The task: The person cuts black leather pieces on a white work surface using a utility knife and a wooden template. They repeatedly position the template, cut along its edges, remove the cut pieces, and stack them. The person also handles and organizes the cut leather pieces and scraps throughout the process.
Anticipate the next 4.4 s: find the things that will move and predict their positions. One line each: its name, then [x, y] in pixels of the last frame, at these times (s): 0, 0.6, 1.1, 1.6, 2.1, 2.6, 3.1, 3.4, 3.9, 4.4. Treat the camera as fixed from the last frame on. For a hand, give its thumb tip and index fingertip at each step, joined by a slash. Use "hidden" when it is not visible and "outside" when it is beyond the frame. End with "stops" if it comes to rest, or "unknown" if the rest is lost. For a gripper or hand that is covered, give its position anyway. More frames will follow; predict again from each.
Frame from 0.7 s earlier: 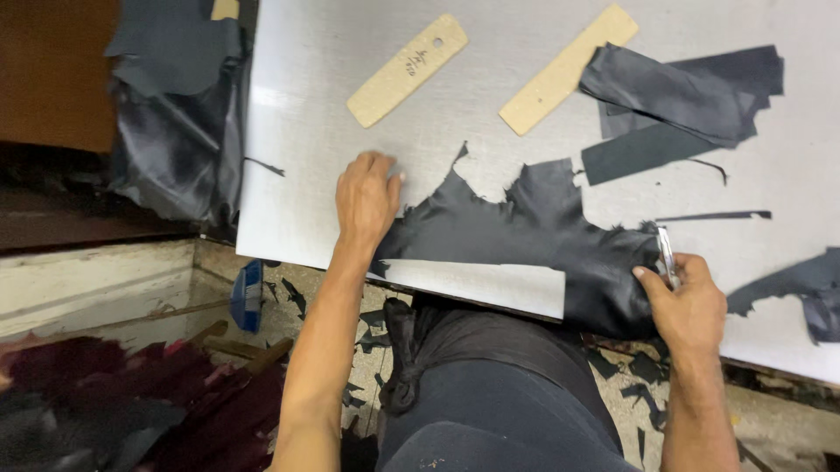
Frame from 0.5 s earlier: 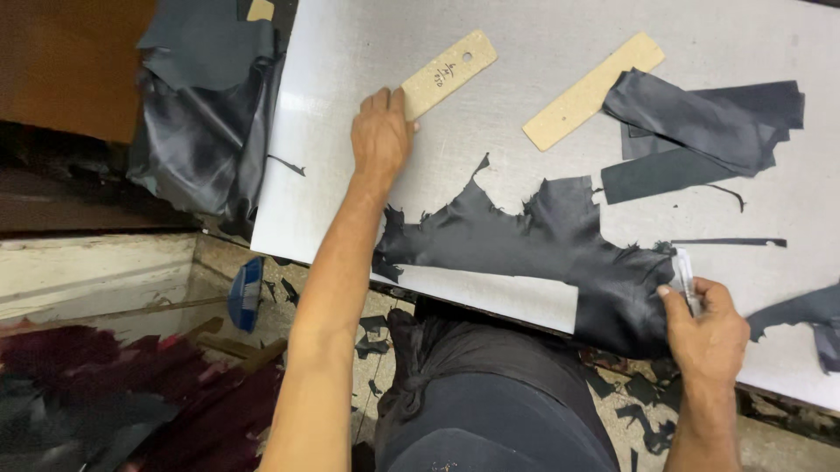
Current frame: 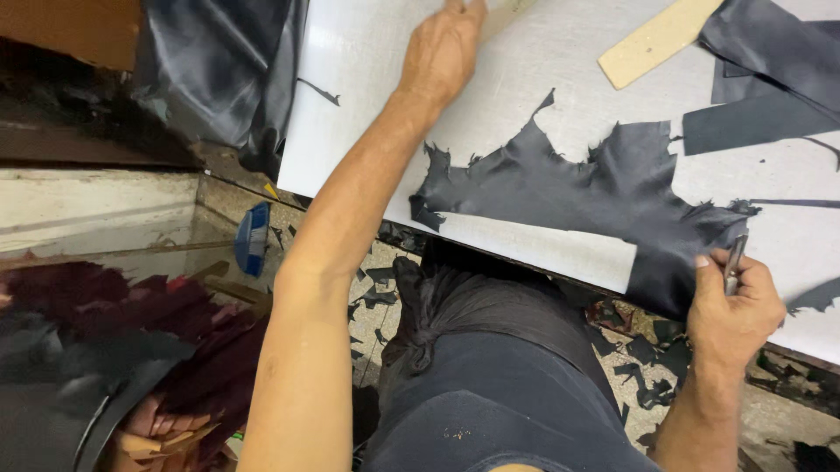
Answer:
short wooden template with hole and writing: [501, 13] [545, 205] [544, 202] [540, 210] [547, 205] [549, 209] [567, 216] [573, 220] [571, 219] [563, 213]
metal utility knife: [734, 262] [690, 247] [531, 182] [540, 191] [651, 212] [620, 278] [489, 226] [482, 230] [571, 242] [660, 254]
left hand: [468, 25]/[475, 8] [517, 254]/[516, 206] [540, 283]/[531, 212] [534, 290]/[531, 221] [563, 256]/[593, 205] [552, 226]/[593, 211] [578, 208]/[574, 202] [570, 206]/[580, 208] [531, 210]/[592, 209] [521, 208]/[584, 200]
right hand: [706, 265]/[716, 262] [681, 273]/[701, 237] [561, 202]/[539, 177] [575, 223]/[555, 186] [678, 250]/[664, 216] [614, 316]/[625, 289] [485, 232]/[492, 210] [480, 248]/[485, 229] [526, 264]/[506, 231] [707, 294]/[681, 254]

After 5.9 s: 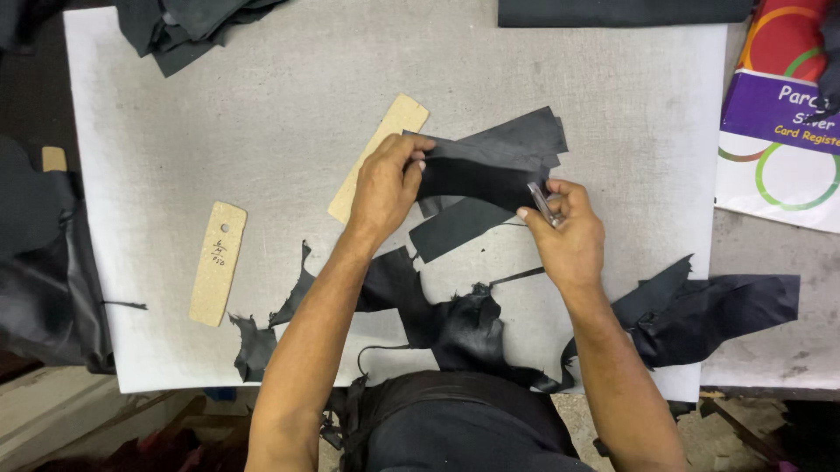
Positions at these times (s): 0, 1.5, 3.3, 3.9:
metal utility knife: [541, 203] [549, 123] hidden [522, 319]
large jagged black leather scrap: [415, 304] [415, 304] [415, 304] [427, 318]
bunch of cut black leather pieces: [479, 170] [392, 230] [533, 136] [533, 136]
wide black leather strip: [509, 142] [478, 165] hidden hidden
left hand: [416, 168]/[429, 149] [385, 238]/[386, 227] [343, 191]/[340, 159] [392, 310]/[375, 298]
right hand: [523, 213]/[553, 188] [526, 153]/[559, 145] [624, 118]/[640, 103] [509, 334]/[529, 335]

